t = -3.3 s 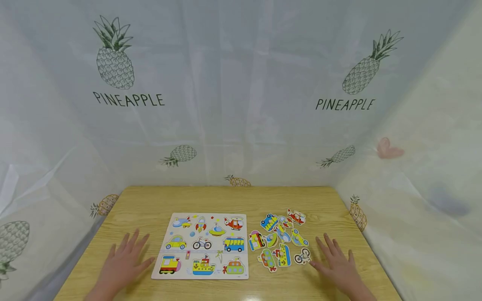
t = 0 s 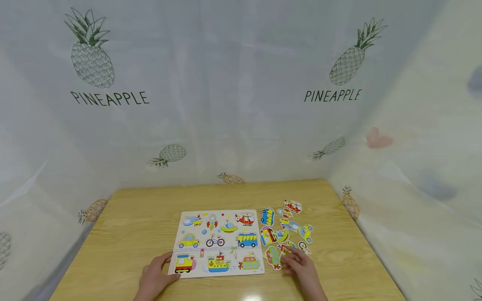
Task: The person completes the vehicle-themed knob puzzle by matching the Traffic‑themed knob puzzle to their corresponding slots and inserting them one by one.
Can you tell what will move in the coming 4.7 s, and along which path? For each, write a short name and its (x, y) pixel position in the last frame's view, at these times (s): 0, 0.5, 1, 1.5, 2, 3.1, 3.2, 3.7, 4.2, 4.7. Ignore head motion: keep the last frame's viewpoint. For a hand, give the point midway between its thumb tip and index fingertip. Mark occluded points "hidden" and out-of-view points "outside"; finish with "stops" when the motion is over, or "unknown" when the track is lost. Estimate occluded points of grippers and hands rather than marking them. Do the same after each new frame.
vehicle puzzle board: (218, 242) (225, 240) (231, 240) stops
airplane puzzle piece: (290, 225) (290, 225) (290, 225) (290, 225) (290, 225) (292, 205) (292, 206) (291, 206) (281, 204) (262, 205)
left hand: (175, 269) (184, 266) (191, 266) stops
right hand: (287, 257) (288, 256) (294, 243) (299, 229) (300, 230) (301, 228) (300, 227) (300, 228) (291, 224) (271, 222)

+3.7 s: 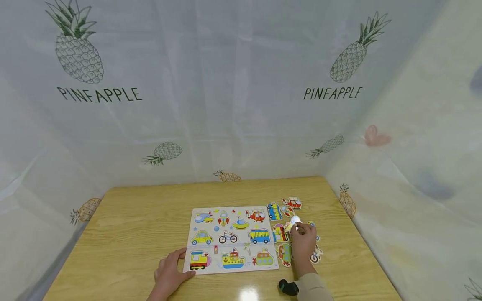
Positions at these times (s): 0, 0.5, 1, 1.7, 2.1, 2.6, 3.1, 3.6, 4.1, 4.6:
airplane puzzle piece: (293, 223) (284, 221) (264, 220) (227, 220) (218, 217) (209, 216) (205, 216) stops
right hand: (297, 227) (289, 224) (269, 222) (237, 221) (223, 217) (212, 215) (208, 216) stops

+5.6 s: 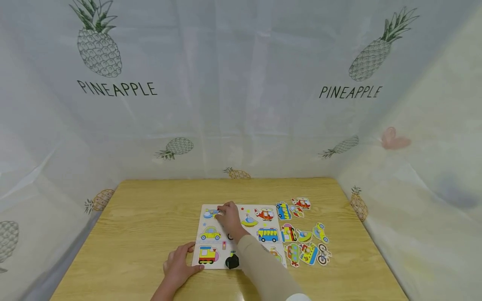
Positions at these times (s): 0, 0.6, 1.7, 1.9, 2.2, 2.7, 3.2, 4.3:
right hand: (215, 214) (229, 210) (278, 216) (287, 215) (295, 215) (300, 215) stops

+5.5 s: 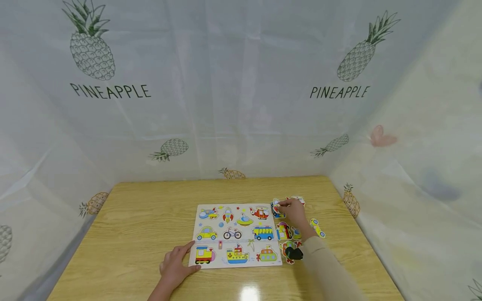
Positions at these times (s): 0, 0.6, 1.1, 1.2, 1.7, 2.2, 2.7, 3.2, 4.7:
rocket puzzle piece: (279, 207) (258, 211) (245, 217) (241, 217) (230, 215) stops
right hand: (280, 209) (257, 214) (242, 219) (240, 219) (231, 217) stops

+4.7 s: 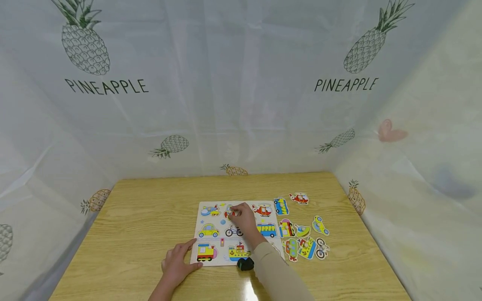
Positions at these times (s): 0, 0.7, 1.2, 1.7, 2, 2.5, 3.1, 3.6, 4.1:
right hand: (229, 215) (230, 217) (248, 222) (275, 227) (290, 227) (307, 227) (306, 229) stops

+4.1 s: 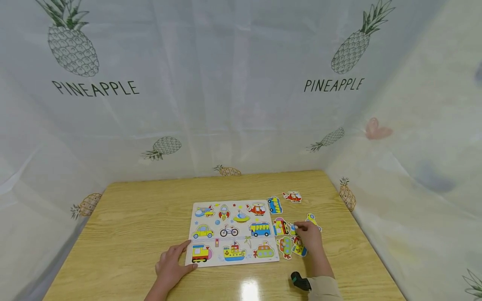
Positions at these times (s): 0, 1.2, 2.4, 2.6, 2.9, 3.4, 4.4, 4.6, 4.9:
yellow and blue UFO puzzle piece: (294, 228) (295, 222) (249, 226) (242, 223) (241, 218) stops
right hand: (299, 230) (300, 224) (252, 227) (247, 225) (243, 220) stops

